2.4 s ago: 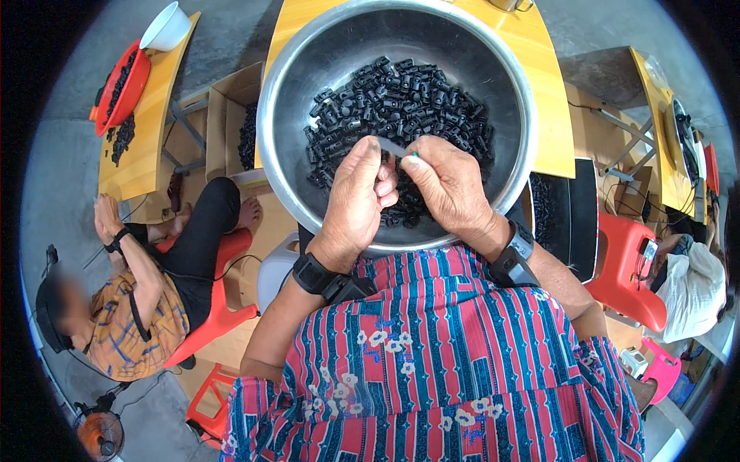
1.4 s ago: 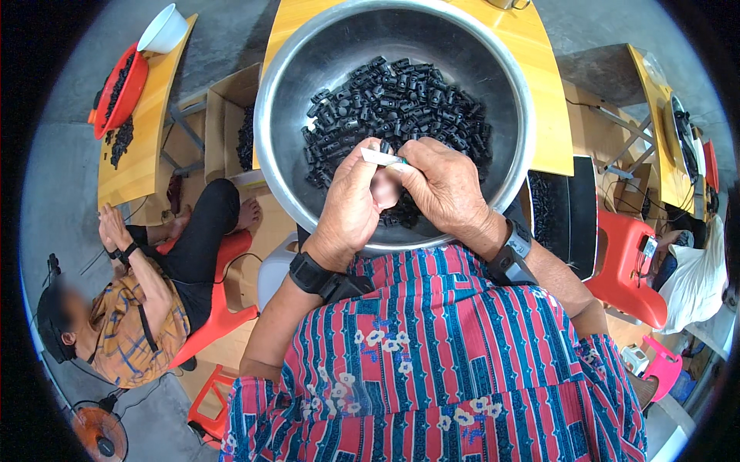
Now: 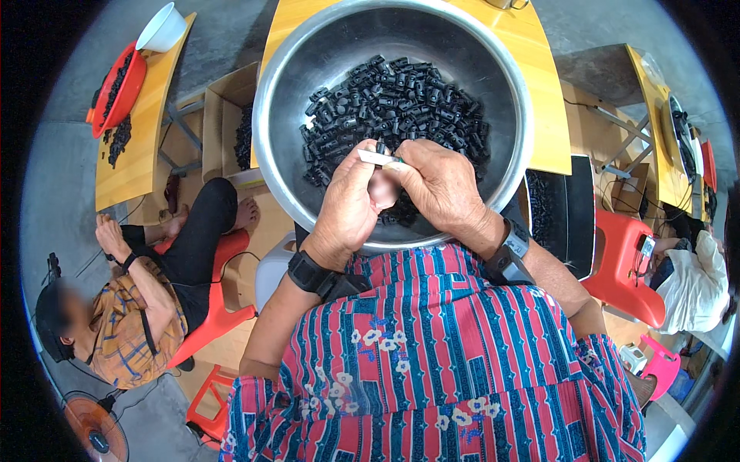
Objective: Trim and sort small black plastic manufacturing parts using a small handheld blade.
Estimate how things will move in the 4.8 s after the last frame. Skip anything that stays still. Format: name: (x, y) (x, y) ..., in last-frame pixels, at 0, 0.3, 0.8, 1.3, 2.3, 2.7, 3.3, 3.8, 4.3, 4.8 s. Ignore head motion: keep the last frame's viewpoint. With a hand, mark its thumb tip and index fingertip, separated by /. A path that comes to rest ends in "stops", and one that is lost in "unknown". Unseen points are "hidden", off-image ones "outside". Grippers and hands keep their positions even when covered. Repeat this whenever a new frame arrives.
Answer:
small knife with teal handle: (394, 161) (412, 136) (396, 166) (398, 176) (413, 143) (425, 141) (451, 121) (447, 122) (445, 123) (433, 128)
small black plastic part: (382, 149) (378, 153) (375, 148) (379, 149) (388, 150) (362, 158) hidden hidden hidden hidden
left hand: (365, 146)/(380, 155) (366, 147)/(381, 159) (364, 142)/(382, 149) (361, 141)/(376, 148) (370, 145)/(395, 149) (345, 135)/(366, 145) (375, 151)/(377, 141) (380, 158)/(375, 145) (389, 159)/(387, 144) (375, 144)/(386, 155)
right hand: (392, 164)/(404, 171) (409, 142)/(419, 151) (390, 175)/(386, 138) (391, 186)/(380, 154) (390, 168)/(385, 136) (399, 160)/(397, 127) (424, 137)/(421, 118) (423, 137)/(418, 121) (423, 138)/(417, 123) (410, 149)/(405, 129)

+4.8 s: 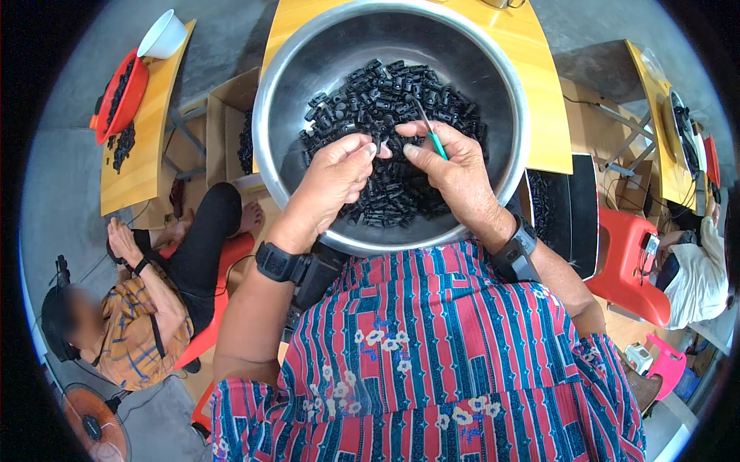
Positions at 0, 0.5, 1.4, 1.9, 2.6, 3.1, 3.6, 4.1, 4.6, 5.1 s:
small knife with teal handle: (431, 132) (415, 144) (406, 160) (419, 148) (418, 153) (392, 171) stops
left hand: (375, 149)/(386, 159) (380, 163)/(388, 174) (386, 171)/(384, 179) (378, 167)/(395, 168) (371, 159)/(390, 157) (368, 155)/(377, 168) (369, 158)/(385, 159) stops
right hand: (409, 154)/(404, 133) (391, 177)/(386, 144) (389, 188)/(387, 151) (394, 183)/(386, 146) (395, 178)/(394, 149) (392, 181)/(405, 174) (392, 177)/(406, 173) stops

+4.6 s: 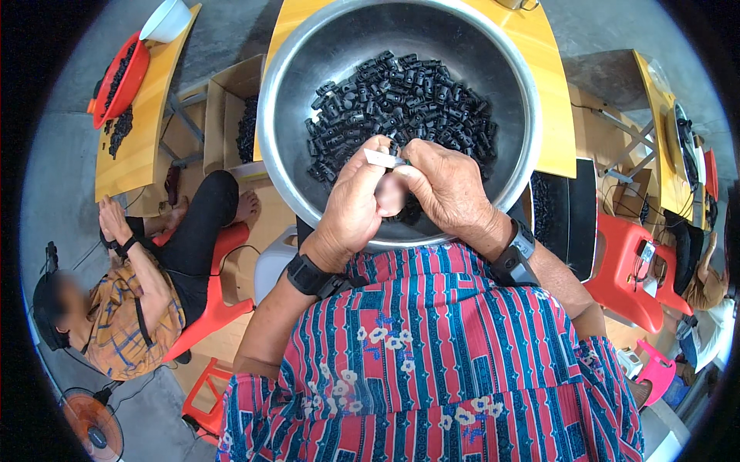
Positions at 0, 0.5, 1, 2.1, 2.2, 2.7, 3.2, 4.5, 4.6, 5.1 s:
small knife with teal handle: (399, 163) (399, 160) (399, 155) (409, 155) (411, 144) (410, 163) (408, 175) (452, 127) stops
left hand: (380, 149)/(393, 154) (377, 148)/(391, 151) (380, 151)/(393, 154) (381, 152)/(395, 160) (375, 147)/(392, 157) (370, 147)/(390, 155) (381, 151)/(390, 162) (385, 141)/(396, 142) (392, 157)/(392, 144) (388, 161)/(385, 147)
right hand: (397, 172)/(413, 168) (397, 166)/(411, 166) (398, 163)/(413, 164) (409, 161)/(419, 167) (416, 157)/(418, 165) (400, 172)/(392, 142) (407, 178)/(397, 157) (424, 141)/(424, 140) stops

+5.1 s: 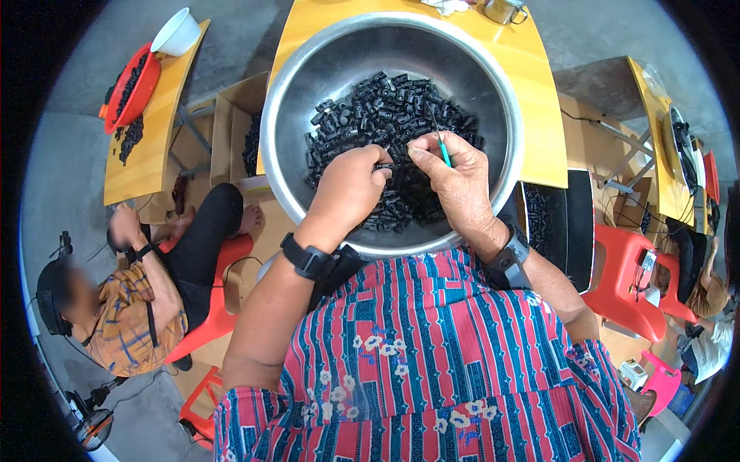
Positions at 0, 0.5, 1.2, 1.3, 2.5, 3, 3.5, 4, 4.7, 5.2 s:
small knife with teal handle: (441, 140) (414, 154) (406, 160) (405, 159) (406, 154) (411, 146) (409, 149) (407, 151) (406, 156) (390, 168)
left hand: (383, 174)/(381, 161) (373, 165)/(391, 166) (372, 169)/(392, 169) (373, 169)/(391, 169) (371, 167)/(383, 169) (373, 167)/(388, 159) (379, 172)/(398, 170) (378, 168)/(400, 153) (371, 161)/(394, 151) (359, 160)/(376, 171)
right hand: (415, 154)/(415, 152) (393, 175)/(389, 153) (384, 188)/(379, 159) (384, 189)/(379, 159) (390, 171)/(380, 164) (397, 168)/(383, 161) (397, 166)/(379, 164) (392, 170)/(377, 164) (384, 188)/(378, 156) (385, 178)/(397, 174)

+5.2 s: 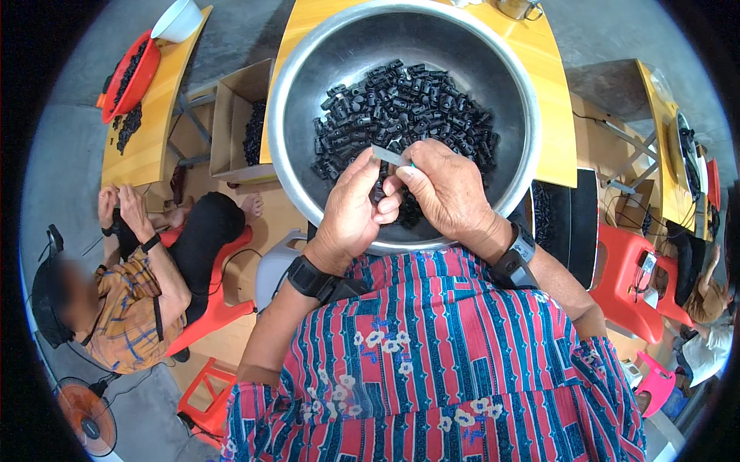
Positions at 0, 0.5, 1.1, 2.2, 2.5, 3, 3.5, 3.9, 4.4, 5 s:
small knife with teal handle: (405, 163) (399, 175) (399, 171) (403, 173) (401, 178) (404, 170) (404, 175) (402, 178) (401, 176) (412, 168)
left hand: (373, 154)/(390, 165) (375, 157)/(387, 171) (379, 161)/(390, 171) (384, 164)/(394, 177) stops

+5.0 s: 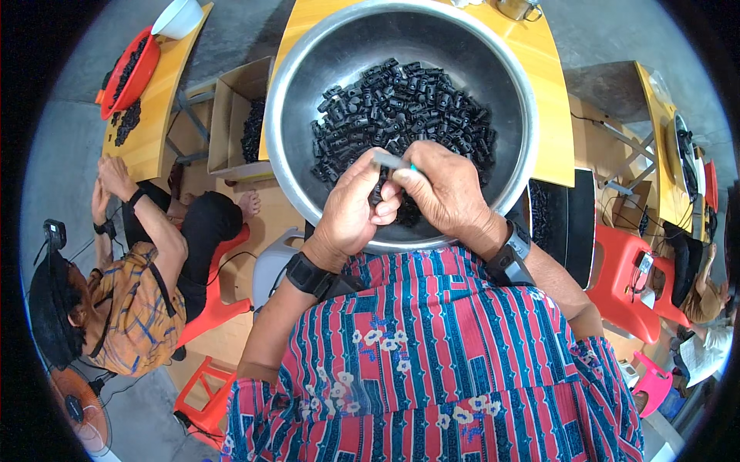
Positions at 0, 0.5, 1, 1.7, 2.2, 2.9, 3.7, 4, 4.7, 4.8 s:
small knife with teal handle: (406, 165) (396, 176) (395, 171) (402, 184) (409, 184) (452, 142) (446, 140) (444, 142) (435, 144) (434, 145)
small black plastic part: (385, 171) (385, 163) (387, 161) (382, 165) (385, 167) (343, 160) hidden hidden hidden hidden
left hand: (376, 159)/(387, 175) (377, 163)/(383, 177) (377, 161)/(384, 173) (369, 156)/(388, 158) (375, 160)/(392, 164) (349, 132)/(362, 133) (374, 168)/(378, 159) (376, 170)/(379, 162) (391, 158)/(399, 159) (390, 158)/(400, 160)
right hand: (398, 173)/(410, 169) (393, 181)/(407, 179) (395, 175)/(408, 176) (403, 189)/(387, 153) (404, 190)/(393, 158) (427, 146)/(425, 126) (422, 148)/(420, 129) (422, 148)/(417, 131) (405, 170)/(402, 139) (403, 173)/(400, 139)

